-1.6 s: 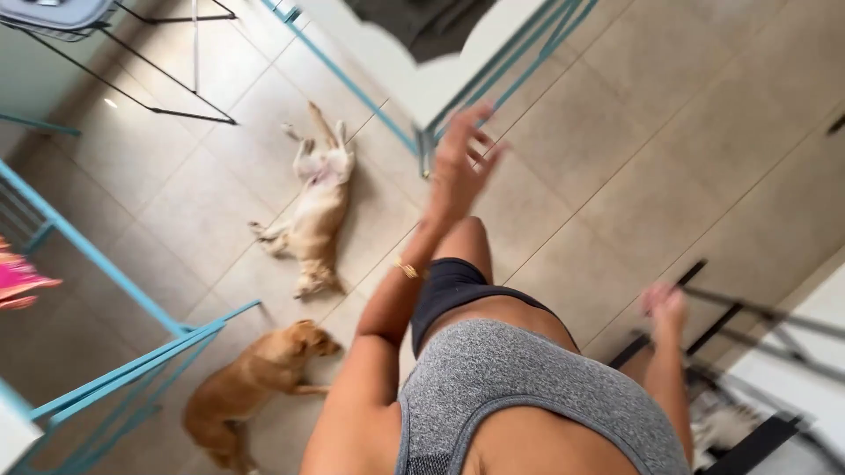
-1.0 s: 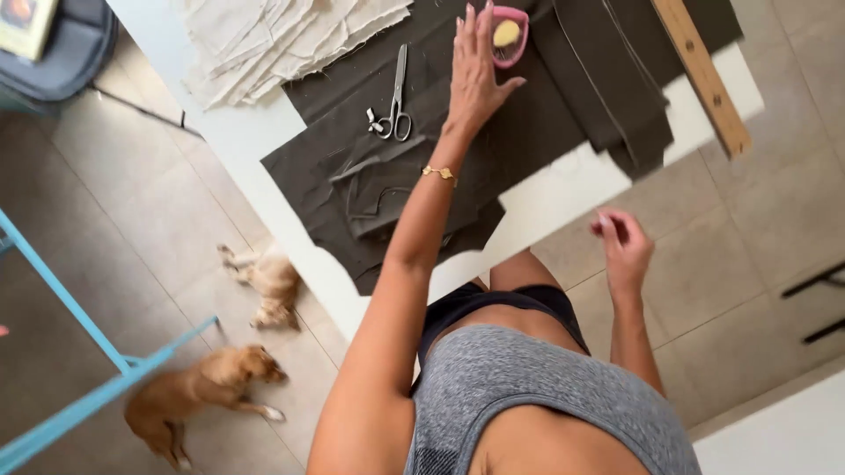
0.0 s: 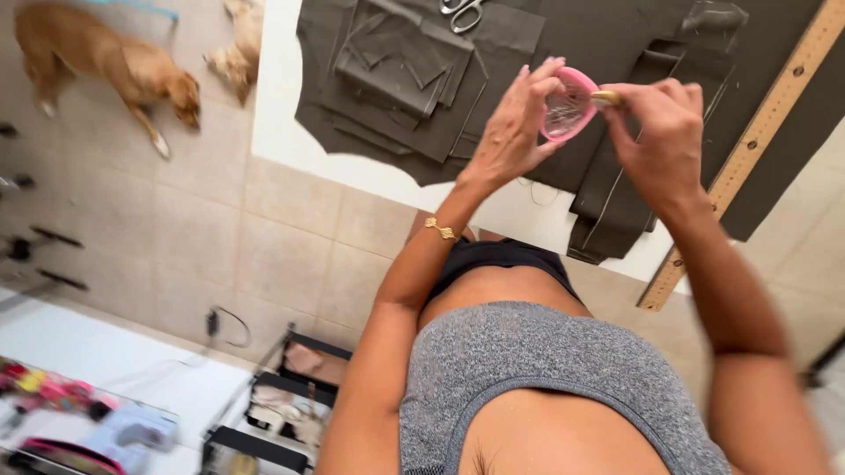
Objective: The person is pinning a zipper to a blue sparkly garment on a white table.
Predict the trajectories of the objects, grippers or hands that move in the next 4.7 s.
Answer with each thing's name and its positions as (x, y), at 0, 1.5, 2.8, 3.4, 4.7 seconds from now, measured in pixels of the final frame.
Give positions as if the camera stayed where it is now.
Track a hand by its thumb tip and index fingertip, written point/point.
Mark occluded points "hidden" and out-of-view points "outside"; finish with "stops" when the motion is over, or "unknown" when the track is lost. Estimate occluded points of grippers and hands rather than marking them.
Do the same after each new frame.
pink heart-shaped pin dish: (568, 106) outside outside outside outside
left hand: (557, 138)/(558, 88) outside outside outside outside
right hand: (602, 102)/(604, 97) outside outside outside outside

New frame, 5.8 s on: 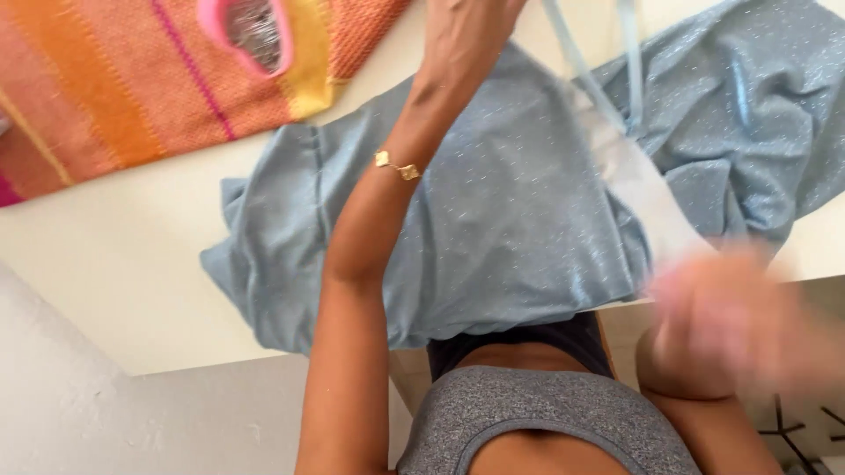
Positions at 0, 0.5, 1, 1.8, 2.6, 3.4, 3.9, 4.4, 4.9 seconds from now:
blue sparkly garment: (528, 211) (528, 211) (528, 211) (528, 211) (493, 220) (488, 225) stops
light blue zipper: hidden (612, 86) (605, 85) (512, 72) (503, 45) (494, 42) (495, 44) (490, 48) (491, 51)
right hand: (705, 303)/(659, 299) (626, 137)/(657, 118) (632, 120)/(649, 107) (505, 95)/(510, 87) (506, 58)/(513, 55) (499, 58)/(511, 62) (498, 57)/(508, 60) (491, 66)/(503, 64) (491, 65)/(502, 66)

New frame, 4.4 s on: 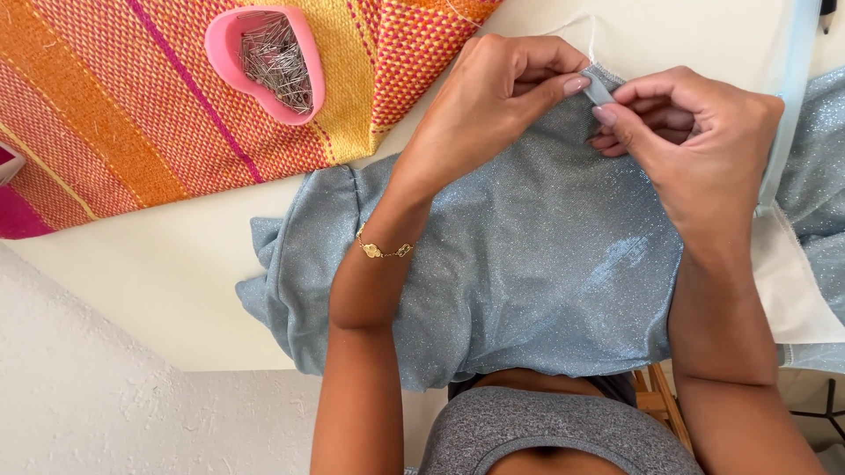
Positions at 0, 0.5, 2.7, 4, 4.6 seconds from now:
blue sparkly garment: (548, 257) (548, 257) (574, 239) (560, 235) (565, 236)
light blue zipper: (602, 96) (601, 98) (796, 70) (630, 110) (621, 115)
left hand: (590, 82)/(585, 97) (588, 88)/(588, 94) (614, 52)/(603, 54) (596, 35)/(584, 67) (600, 90)/(582, 51)
right hand: (590, 102)/(609, 101) (590, 99)/(608, 104) outside (634, 101)/(653, 108) (610, 114)/(656, 94)

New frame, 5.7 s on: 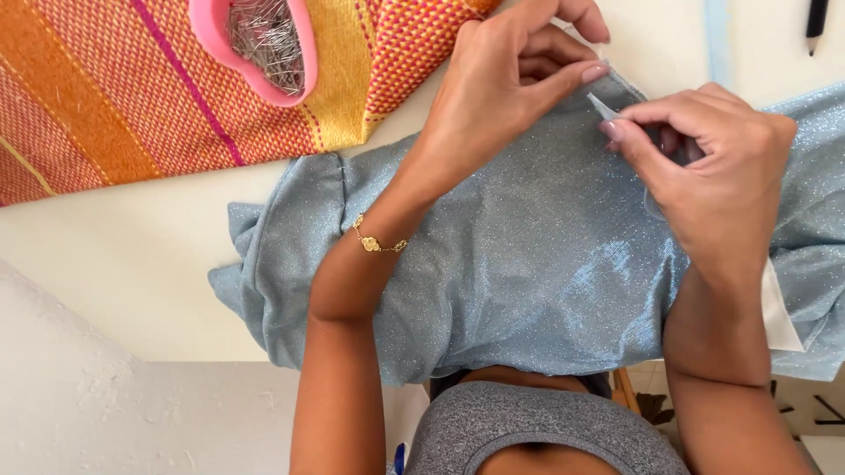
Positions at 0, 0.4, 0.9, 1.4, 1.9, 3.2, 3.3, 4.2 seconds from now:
light blue zipper: (609, 115) (615, 104) (617, 97) (613, 100) (606, 101) (597, 100) (597, 101) (606, 101)
left hand: (612, 72)/(595, 45) (606, 62)/(587, 43) (610, 90)/(583, 56) (611, 92)/(585, 52) (596, 82)/(586, 43) (590, 98)/(575, 55) (592, 101)/(574, 56) (597, 92)/(565, 65)
right hand: (606, 111)/(614, 119) (611, 96)/(610, 108) (613, 93)/(610, 106) (605, 95)/(609, 108) (602, 99)/(606, 110) (594, 99)/(603, 115) (595, 98)/(602, 118) (588, 101)/(641, 86)

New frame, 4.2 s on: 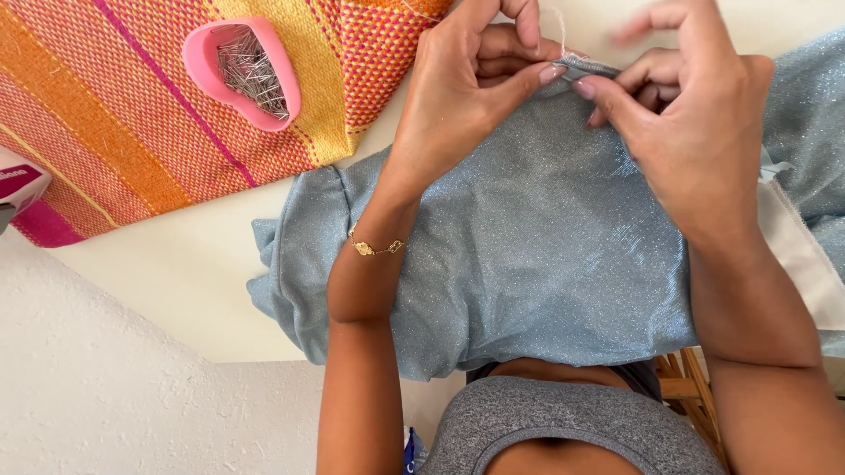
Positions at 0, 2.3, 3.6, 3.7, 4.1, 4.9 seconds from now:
blue sparkly garment: (548, 240) (516, 253) (511, 242) (522, 246) (520, 245) (535, 250)
light blue zipper: (578, 77) (608, 117) (582, 65) (580, 61) (579, 62) (581, 68)
left hand: (564, 69)/(522, 47) (566, 51)/(552, 71) (566, 45)/(553, 66) (565, 46)/(552, 67) (565, 50)/(551, 68) (565, 59)/(559, 61)
right hand: (566, 77)/(618, 54) (579, 227)/(580, 244) (609, 57)/(616, 68) (595, 56)/(606, 70) (596, 59)/(603, 77) (584, 68)/(590, 73)

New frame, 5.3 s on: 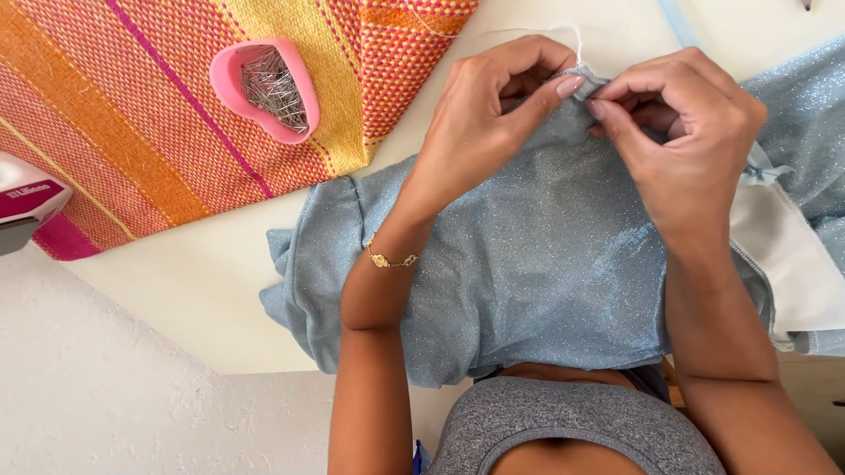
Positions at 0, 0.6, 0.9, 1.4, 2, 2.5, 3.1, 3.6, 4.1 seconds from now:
light blue zipper: (590, 87) (596, 89) (624, 124) (601, 114) (600, 108) (621, 111) (616, 106) (605, 103) (621, 113)
left hand: (580, 78)/(577, 86) (576, 75)/(570, 86) (581, 79)/(569, 69) (584, 93)/(558, 90) (583, 94)/(563, 90) (615, 114)/(598, 104) (601, 101)/(592, 92) (584, 76)/(590, 67) unknown
right hand: (589, 87)/(604, 92) (586, 102)/(631, 84) (636, 119)/(661, 122) (596, 128)/(629, 110) (599, 112)/(624, 106) (617, 120)/(640, 108) (613, 109)/(632, 98) (623, 106)/(642, 103) (618, 117)/(640, 108)

